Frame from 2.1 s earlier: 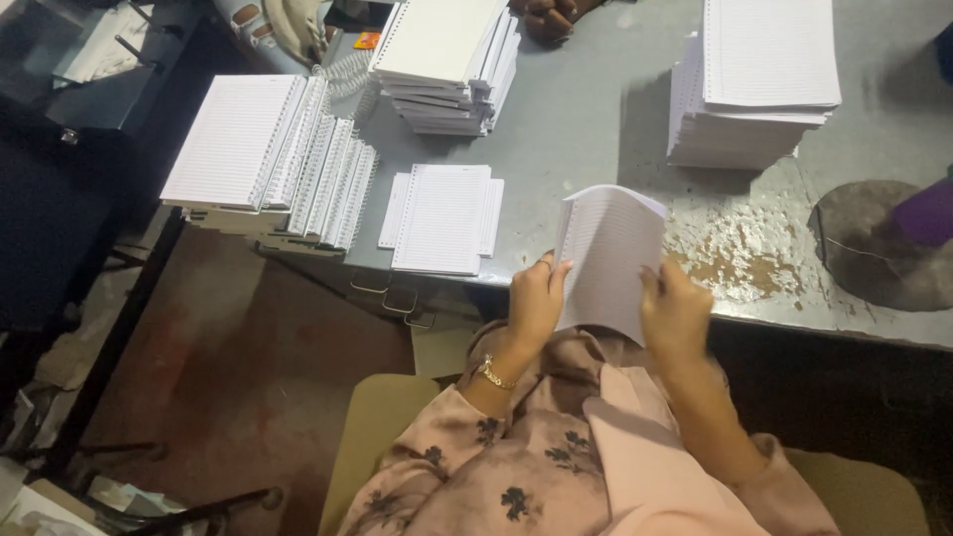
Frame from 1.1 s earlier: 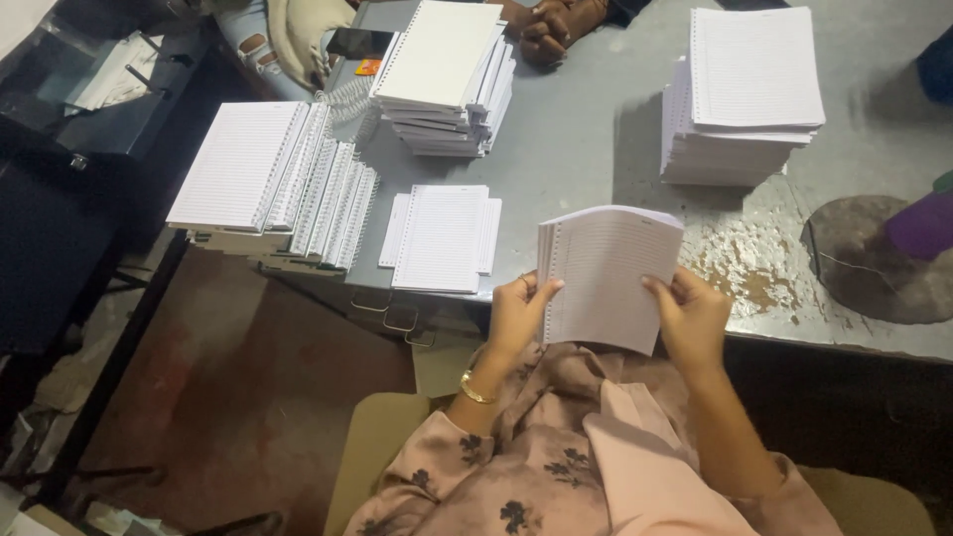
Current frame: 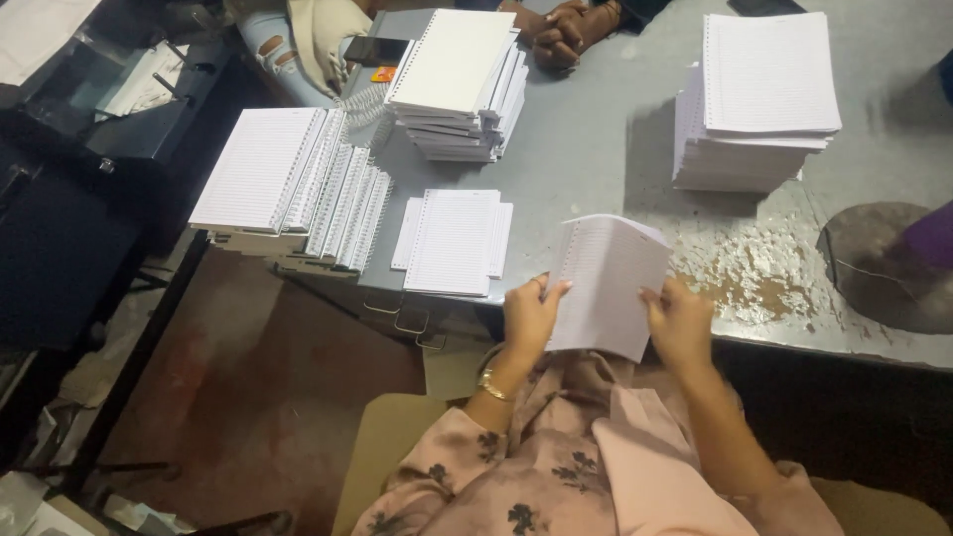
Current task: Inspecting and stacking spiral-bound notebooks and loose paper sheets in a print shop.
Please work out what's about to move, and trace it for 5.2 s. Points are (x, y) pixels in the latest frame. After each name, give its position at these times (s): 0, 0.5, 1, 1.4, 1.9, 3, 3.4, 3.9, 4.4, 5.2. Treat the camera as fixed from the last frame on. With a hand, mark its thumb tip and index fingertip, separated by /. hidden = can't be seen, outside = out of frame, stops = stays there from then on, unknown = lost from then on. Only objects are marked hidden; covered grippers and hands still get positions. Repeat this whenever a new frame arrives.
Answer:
sheaf of punched lined paper: (608, 286) (603, 295) (627, 280) (627, 277) (625, 274) (607, 262) (615, 259) (617, 253) stops
left hand: (569, 286)/(557, 285) (563, 291)/(551, 288) (591, 253)/(585, 235) (602, 261)/(610, 254) (603, 249)/(613, 249) (593, 259)/(606, 259) (611, 261)/(623, 256) (621, 263)/(628, 251) (620, 262)/(628, 251) (615, 251)/(614, 229)
right hand: (636, 295)/(644, 287) (630, 301)/(645, 291) (652, 286)/(671, 277) (652, 286)/(666, 278) (647, 274)/(662, 258) (596, 271)/(630, 230) (614, 272)/(663, 236) (621, 278)/(668, 240) stops

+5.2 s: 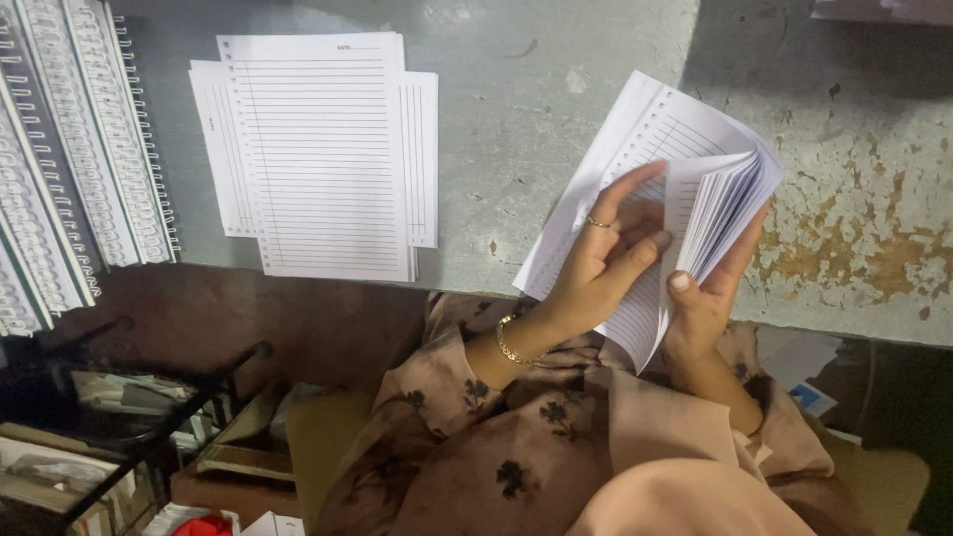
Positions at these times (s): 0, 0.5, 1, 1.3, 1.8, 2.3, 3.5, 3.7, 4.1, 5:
sheaf of punched lined paper: (667, 205) (666, 203) (666, 204) (656, 216) (651, 210) (651, 245) (657, 244) (657, 247) (655, 250) (659, 227)
left hand: (667, 238)/(671, 174) (670, 253)/(672, 225) (669, 250)/(673, 224) (669, 242)/(676, 213) (675, 231)/(681, 193) (674, 247)/(688, 211) (677, 246)/(691, 211) (674, 246)/(689, 214) (675, 247)/(690, 214) (681, 255)/(685, 191)
right hand: (665, 270)/(765, 202) (663, 270)/(758, 207) (670, 268)/(762, 206) (666, 259)/(759, 187) (693, 233)/(778, 165) (680, 260)/(779, 190) (682, 266)/(779, 192) (680, 270)/(778, 197) (680, 275)/(778, 200) (676, 255)/(768, 186)

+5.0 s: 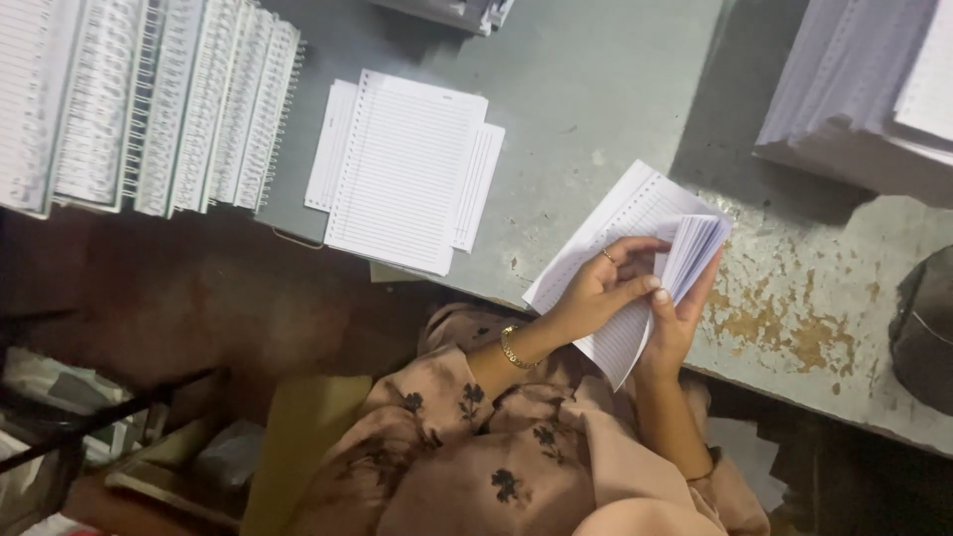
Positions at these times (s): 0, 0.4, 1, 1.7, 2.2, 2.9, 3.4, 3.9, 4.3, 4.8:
sheaf of punched lined paper: (643, 264) (649, 257) (652, 253) (650, 254) (653, 248) stops
right hand: (654, 287)/(721, 248) (654, 301)/(721, 267) (651, 302)/(715, 268) (652, 308)/(718, 274) (649, 299)/(715, 262) (647, 301)/(716, 266) (646, 300)/(716, 264) stops

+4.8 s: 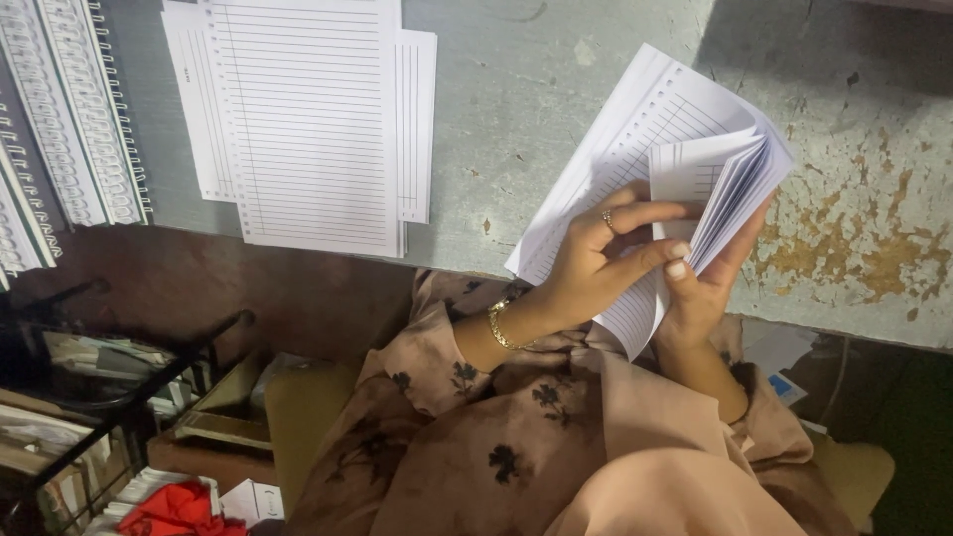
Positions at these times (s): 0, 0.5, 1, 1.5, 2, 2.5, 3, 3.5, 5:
left hand: (682, 244)/(688, 204) (679, 239)/(688, 202) (682, 240)/(685, 198) (672, 231)/(674, 169) (690, 249)/(688, 199) (692, 245)/(693, 196) (670, 236)/(686, 193) (697, 247)/(697, 194) (678, 233)/(683, 190)
right hand: (658, 255)/(765, 192) (657, 253)/(765, 192) (653, 255)/(765, 185) (656, 255)/(765, 185) (650, 257)/(764, 183) (652, 256)/(761, 186) (643, 257)/(761, 181) (643, 253)/(760, 180) (686, 258)/(767, 182)

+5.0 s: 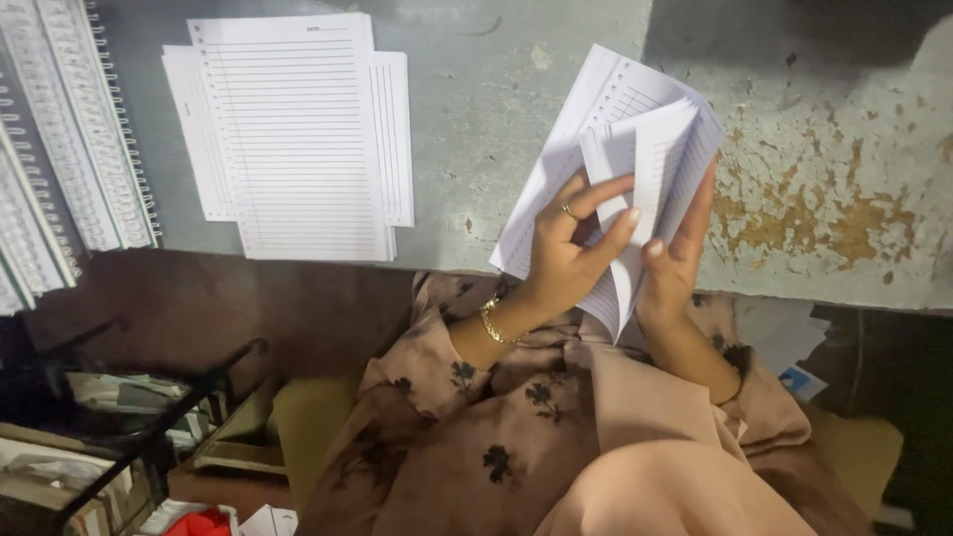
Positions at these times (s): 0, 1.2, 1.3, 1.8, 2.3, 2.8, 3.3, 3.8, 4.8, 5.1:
sheaf of punched lined paper: (633, 185) (656, 212) (670, 263) (812, 362) (896, 263) (926, 241) (674, 229) (336, 134) (299, 119) (306, 122)
left hand: (635, 215)/(635, 176) (601, 269)/(578, 226) (622, 315)/(558, 285) (719, 353)/(762, 339) (781, 264)/(801, 221) (772, 276)/(830, 233) (548, 258)/(550, 206) (178, 189)/(169, 167) (194, 170)/(162, 141) (200, 168)/(174, 146)
right hand: (648, 239)/(714, 163) (664, 252)/(684, 208) (693, 295)/(710, 250) (923, 428)/(946, 437) outside (945, 290)/outside (758, 339)/(776, 350) (438, 187)/(460, 147) (362, 188)/(377, 164) (380, 177)/(396, 149)

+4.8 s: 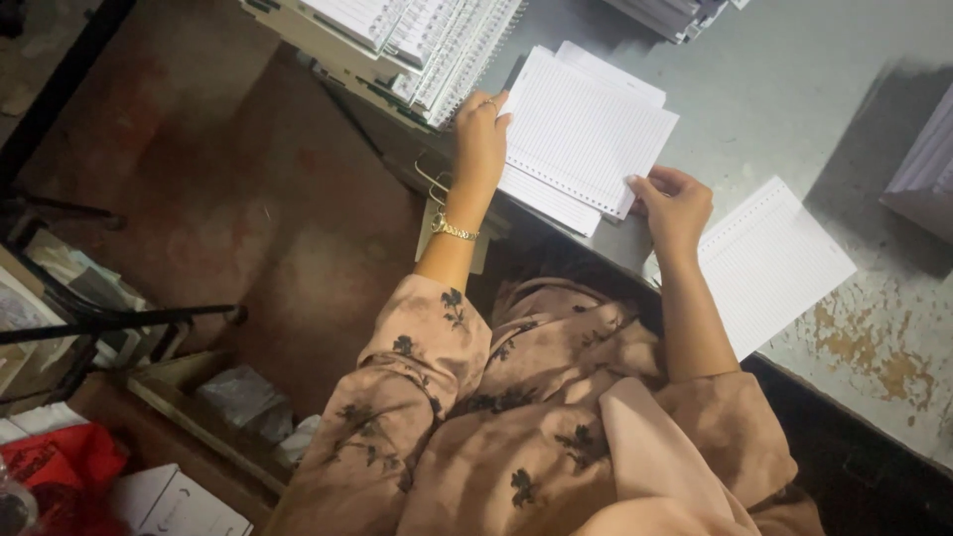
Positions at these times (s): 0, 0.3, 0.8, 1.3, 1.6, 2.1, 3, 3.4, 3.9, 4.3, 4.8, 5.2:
sheaf of punched lined paper: (584, 131) (579, 136) (567, 144) stops
sheaf of punched lined paper: (759, 268) (759, 268) (759, 268) (757, 289) (698, 334) (782, 331) (783, 316) (772, 313) (826, 360) (778, 324) (764, 298) (752, 300)
left hand: (507, 118)/(502, 92) (508, 120)/(507, 98) (633, 200)/(631, 197) (669, 353)/(666, 360) (654, 309)/(654, 316) (735, 322)/(728, 325) (747, 306)/(761, 296) (736, 303)/(750, 297) (790, 329)/(813, 326) (698, 290)/(705, 264) (697, 273)/(707, 260) (678, 273)/(692, 248)
right hand: (631, 180)/(641, 174) (633, 184)/(650, 175) (727, 358)/(701, 389) (730, 355)/(705, 353) (711, 408)/(688, 408) (804, 367)/(814, 361) (806, 352)/(833, 333) (796, 345)/(821, 324) (930, 406)/(931, 395) (848, 367)/(869, 371) (801, 353)/(836, 337) (792, 353)/(820, 333)

